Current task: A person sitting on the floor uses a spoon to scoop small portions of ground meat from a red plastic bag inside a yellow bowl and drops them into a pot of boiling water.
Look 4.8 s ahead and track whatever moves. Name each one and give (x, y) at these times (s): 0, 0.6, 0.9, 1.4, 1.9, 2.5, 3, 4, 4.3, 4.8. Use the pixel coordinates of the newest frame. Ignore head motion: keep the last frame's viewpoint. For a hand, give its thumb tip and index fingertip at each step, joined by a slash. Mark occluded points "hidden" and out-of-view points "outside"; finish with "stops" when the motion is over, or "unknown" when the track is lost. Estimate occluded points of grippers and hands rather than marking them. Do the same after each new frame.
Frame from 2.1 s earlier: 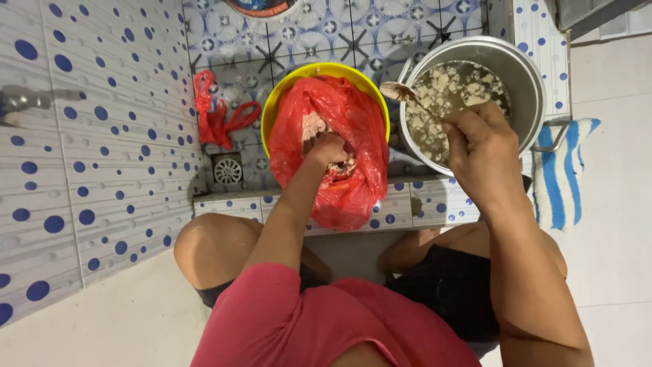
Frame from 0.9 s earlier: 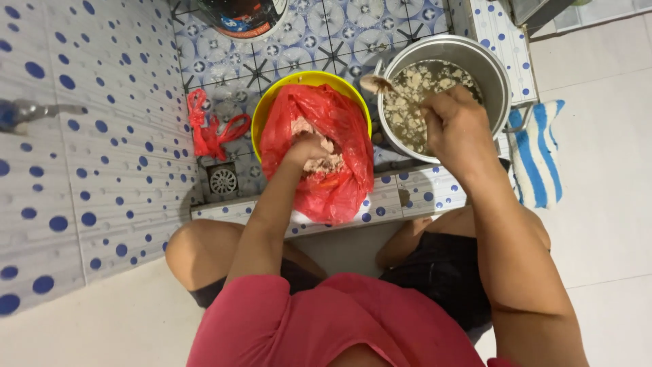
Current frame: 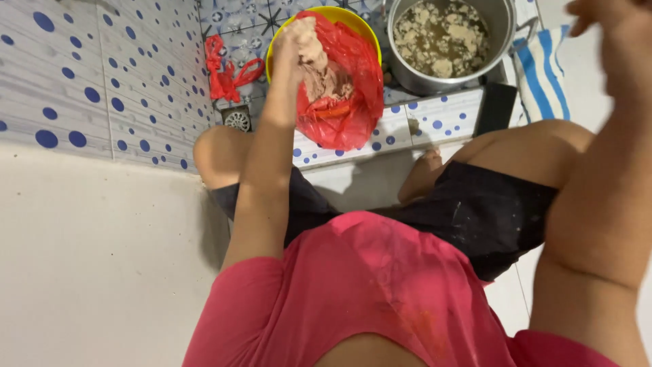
metal spoon: hidden hidden (491, 26) (378, 62) (363, 73) (367, 66) (377, 75) (389, 48) (386, 45) (382, 20)
lump of pink ground meat: (311, 49) (310, 42) (306, 49) (300, 42) (304, 50) (310, 47) (315, 36) (325, 21) (329, 24) (326, 18)
left hand: (299, 21)/(312, 19) (311, 9)/(308, 8) (296, 2)/(298, 19) (313, 15)/(300, 17) (311, 26)/(308, 27) (325, 37)/(315, 31) outside/(321, 25) outside/(335, 3) (344, 12)/(333, 11) (342, 4)/(336, 2)
right hand: outside/(577, 36) (609, 19)/(592, 19) (506, 66)/(509, 61) (387, 89)/(385, 88) (362, 90)/(361, 91) (368, 76)/(370, 81) (377, 87)/(376, 89) (395, 65)/(393, 67) (394, 64)/(392, 67) (395, 40)/(393, 40)

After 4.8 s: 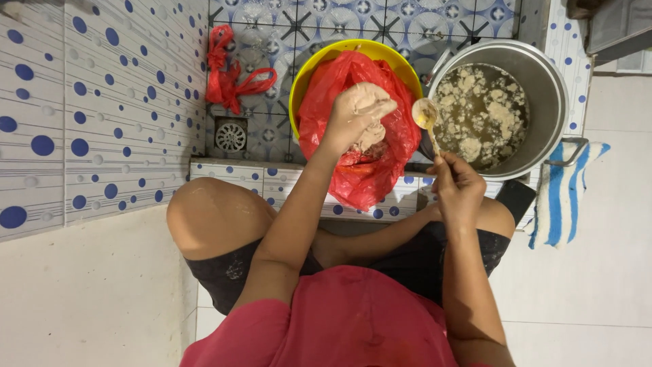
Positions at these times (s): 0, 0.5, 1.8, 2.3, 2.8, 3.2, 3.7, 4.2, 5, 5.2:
metal spoon: (430, 128) (393, 97) (465, 123) (492, 119) (525, 128) (448, 152) hidden hidden hidden hidden
lump of pink ground meat: (368, 114) (368, 126) (355, 117) (347, 116) (365, 122) (260, 80) (264, 100) (316, 113) (331, 124) (332, 111)
left hand: (391, 108)/(384, 99) (390, 117)/(382, 110) (360, 133)/(362, 125) (339, 127)/(335, 126) (361, 131)/(368, 115) (256, 86)/(263, 71) (240, 73)/(262, 92) (313, 96)/(323, 83) (326, 67)/(338, 93) (345, 92)/(344, 82)
right hand: (439, 158)/(437, 155) (425, 130)/(421, 121) (478, 143)/(475, 140) (501, 140)/(498, 137) (519, 155)/(513, 154) (452, 179)/(447, 174) (316, 170)/(316, 165) (340, 208)/(337, 201) (407, 115)/(405, 108) (420, 109)/(418, 105)

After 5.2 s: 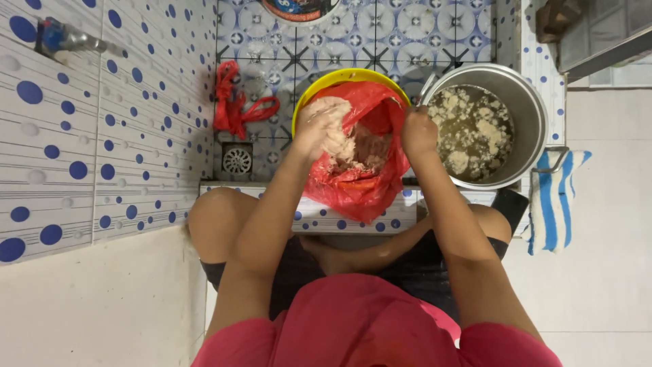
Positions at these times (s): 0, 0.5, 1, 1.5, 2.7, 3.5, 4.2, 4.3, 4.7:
metal spoon: hidden hidden hidden (383, 161) (393, 156) (393, 155) (402, 114) (393, 105) (371, 109)
lump of pink ground meat: (333, 125) (353, 127) (343, 129) (351, 126) (359, 127) (360, 126) (362, 118) (362, 118) (359, 131)
left hand: (344, 108)/(343, 100) (359, 98)/(359, 111) (361, 116)/(355, 113) (365, 105)/(363, 105) (378, 120)/(365, 122) (377, 117)/(363, 119) (381, 117)/(371, 105) (381, 119)/(368, 113) (373, 119)/(365, 111)
right hand: (413, 123)/(411, 119) (390, 181)/(385, 176) (350, 141)/(346, 129) (394, 173)/(392, 169) (407, 177)/(404, 174) (409, 175)/(406, 171) (422, 138)/(417, 132) (413, 132)/(409, 126) (392, 135)/(388, 130)

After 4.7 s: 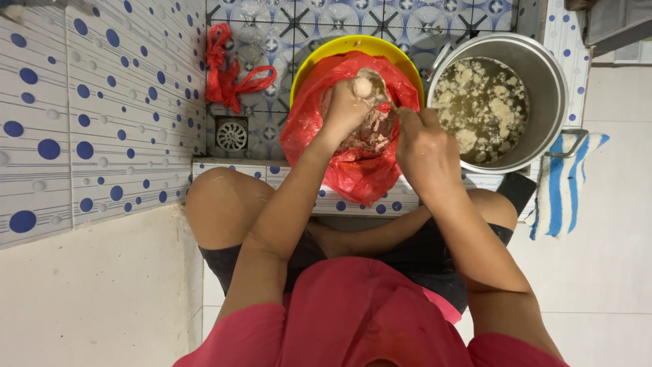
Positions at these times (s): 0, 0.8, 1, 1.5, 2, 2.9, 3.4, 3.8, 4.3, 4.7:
metal spoon: (382, 92) (467, 117) (462, 121) (480, 120) (482, 135) (481, 138) (481, 135) stops
lump of pink ground meat: (366, 114) (359, 109) (358, 108) (352, 113) (361, 104) (344, 104) (364, 117) stops
small pink meatball: (362, 88) (456, 102) (451, 113) hidden hidden hidden hidden hidden hidden hidden
left hand: (382, 100)/(373, 91) (352, 121)/(354, 113) (352, 132)/(355, 113) (340, 127)/(336, 128) (363, 83)/(368, 93) (360, 88)/(356, 78) (375, 87)/(368, 103) (392, 108)/(382, 96) (375, 82)/(377, 101) (392, 110)/(378, 100)
right hand: (404, 123)/(400, 116) (480, 130)/(477, 124) (475, 130)/(473, 125) (488, 137)/(486, 134) (484, 159)/(484, 153) (482, 157)/(477, 152) stops

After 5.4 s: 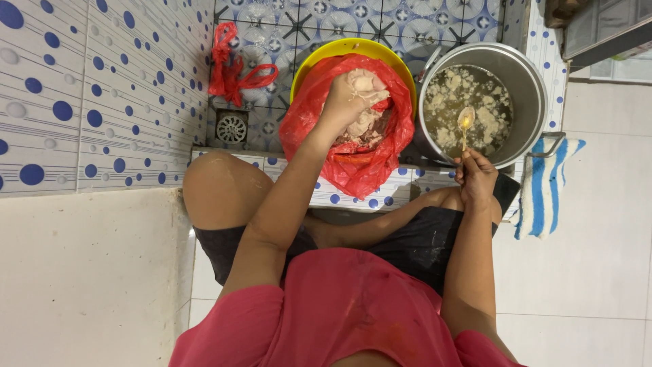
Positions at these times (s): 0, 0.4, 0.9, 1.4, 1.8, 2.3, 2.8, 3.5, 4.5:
metal spoon: (466, 131) (466, 130) (467, 130) (432, 97) (387, 85) (371, 104) (426, 115) (461, 141) (482, 136)
lump of pink ground meat: (364, 101) (359, 100) (363, 104) (361, 98) (364, 113) (362, 119) (358, 112) (353, 115) (346, 90)
small pink meatball: hidden hidden (360, 82) (359, 86) (359, 88) (359, 97) (417, 98) hidden hidden
left hand: (387, 95)/(380, 88) (378, 78)/(366, 90) (387, 98)/(373, 91) (388, 93)/(380, 83) (382, 105)/(376, 92) (360, 111)/(360, 100) (363, 112)/(362, 106) (345, 136)/(345, 119) (351, 79)/(352, 79)
right hand: (465, 151)/(463, 146) (466, 151)/(463, 147) (468, 152)/(466, 147) (446, 124)/(444, 116) (410, 113)/(405, 103) (386, 125)/(381, 121) (441, 131)/(438, 126) (477, 145)/(478, 147) (481, 159)/(481, 154)

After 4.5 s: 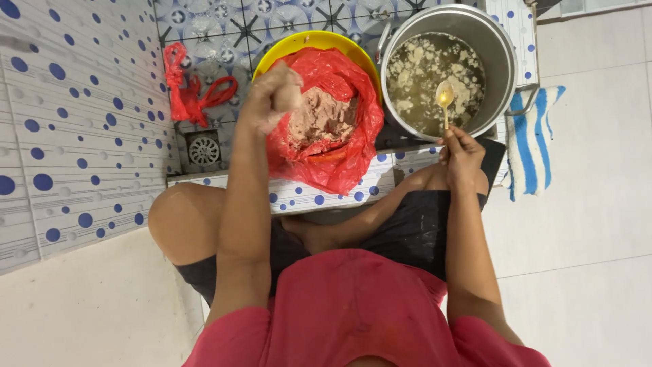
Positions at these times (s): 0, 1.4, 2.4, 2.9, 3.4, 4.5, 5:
metal spoon: (445, 107) (445, 104) (441, 105) (442, 105) (442, 104) (340, 83) (319, 100)
lump of pink ground meat: (287, 94) (313, 111) (313, 110) (312, 104) (304, 108) (312, 105) (320, 117)
left hand: (289, 81)/(290, 81) (334, 100)/(322, 94) (328, 98)/(319, 88) (331, 96)/(323, 86) (315, 80)/(308, 101) (338, 106)/(324, 88) (331, 107)/(325, 98)
right hand: (449, 131)/(448, 125) (446, 126)/(445, 120) (443, 125)/(439, 122) (442, 126)/(439, 122) (442, 126)/(439, 122) (366, 109)/(359, 102) (348, 122)/(339, 114)

